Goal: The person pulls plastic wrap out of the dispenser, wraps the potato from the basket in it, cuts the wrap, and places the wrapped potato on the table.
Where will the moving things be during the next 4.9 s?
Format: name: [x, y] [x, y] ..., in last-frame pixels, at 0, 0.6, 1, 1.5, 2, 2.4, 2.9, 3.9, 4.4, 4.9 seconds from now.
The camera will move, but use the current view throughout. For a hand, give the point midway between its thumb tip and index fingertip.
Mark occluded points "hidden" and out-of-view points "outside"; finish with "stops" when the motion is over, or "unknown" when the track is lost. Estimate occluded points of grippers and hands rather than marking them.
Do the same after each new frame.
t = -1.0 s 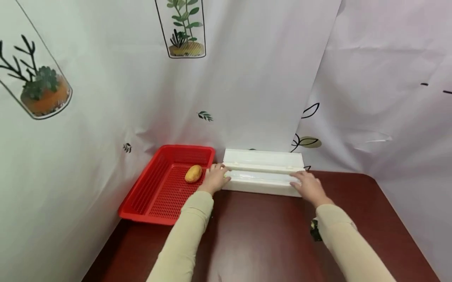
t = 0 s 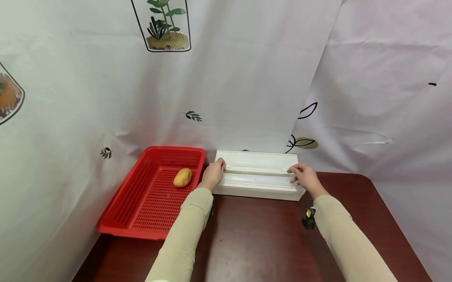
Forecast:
clear plastic wrap sheet: [257, 175] [258, 163] [259, 153] [262, 144] [264, 133] [266, 130] [268, 223] [261, 234] [263, 236] [262, 239]
left hand: [221, 168] [219, 149] [218, 131] [218, 110] [214, 94] [211, 93] [215, 243] [220, 261] [220, 278] [172, 168]
right hand: [289, 170] [296, 152] [303, 133] [315, 112] [327, 90] [337, 88] [331, 249] [301, 269] outside [321, 237]

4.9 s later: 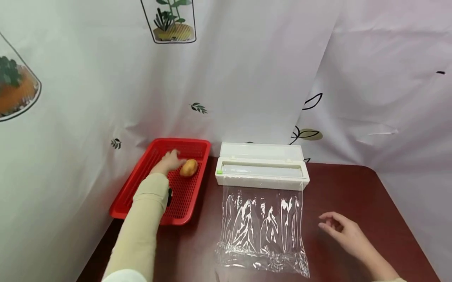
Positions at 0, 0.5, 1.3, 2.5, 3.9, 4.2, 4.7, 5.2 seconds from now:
yellow potato: [189, 168] [190, 167] [256, 196] [262, 214] stops
green slide cutter: [220, 172] [220, 172] [220, 172] [220, 172] hidden [306, 178] stops
left hand: [179, 158] [184, 168] [251, 197] [246, 197] [218, 171] [216, 168] [228, 176] [227, 174]
right hand: [321, 226] [332, 231] [313, 218] [305, 209] unknown

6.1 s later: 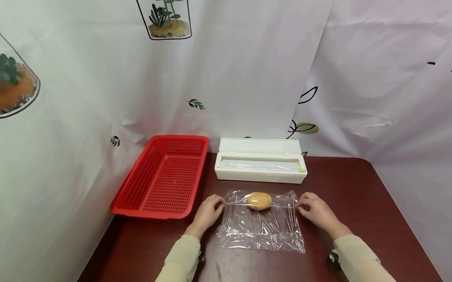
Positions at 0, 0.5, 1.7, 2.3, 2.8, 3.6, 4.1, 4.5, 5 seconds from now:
yellow potato: [259, 201] [259, 201] [258, 200] [259, 199] [261, 200] [263, 206] stops
clear plastic wrap sheet: [261, 220] [261, 220] [260, 199] [261, 199] [263, 202] [264, 211] [263, 212] [262, 205] [265, 206]
left hand: [221, 207] [223, 212] [225, 193] [228, 193] [227, 196] [244, 204] [255, 207] stops
right hand: [297, 209] [295, 217] [290, 195] [289, 195] [296, 203] [278, 243] [268, 238] [267, 207] [269, 193]

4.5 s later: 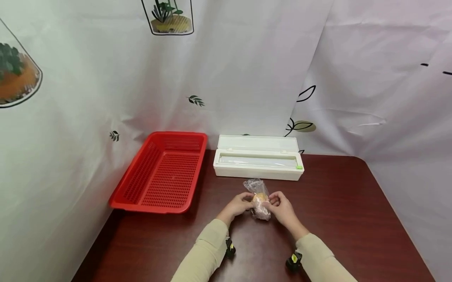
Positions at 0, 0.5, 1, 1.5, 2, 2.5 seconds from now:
yellow potato: [261, 204] [262, 205] [257, 204] [258, 204] [256, 195] [254, 185]
clear plastic wrap sheet: [260, 201] [262, 203] [256, 201] [256, 206] [255, 199] [254, 188]
left hand: [253, 201] [251, 204] [249, 203] [252, 201] [250, 193] [251, 189]
right hand: [265, 203] [267, 190] [260, 184] [262, 213] [265, 207] [270, 201]

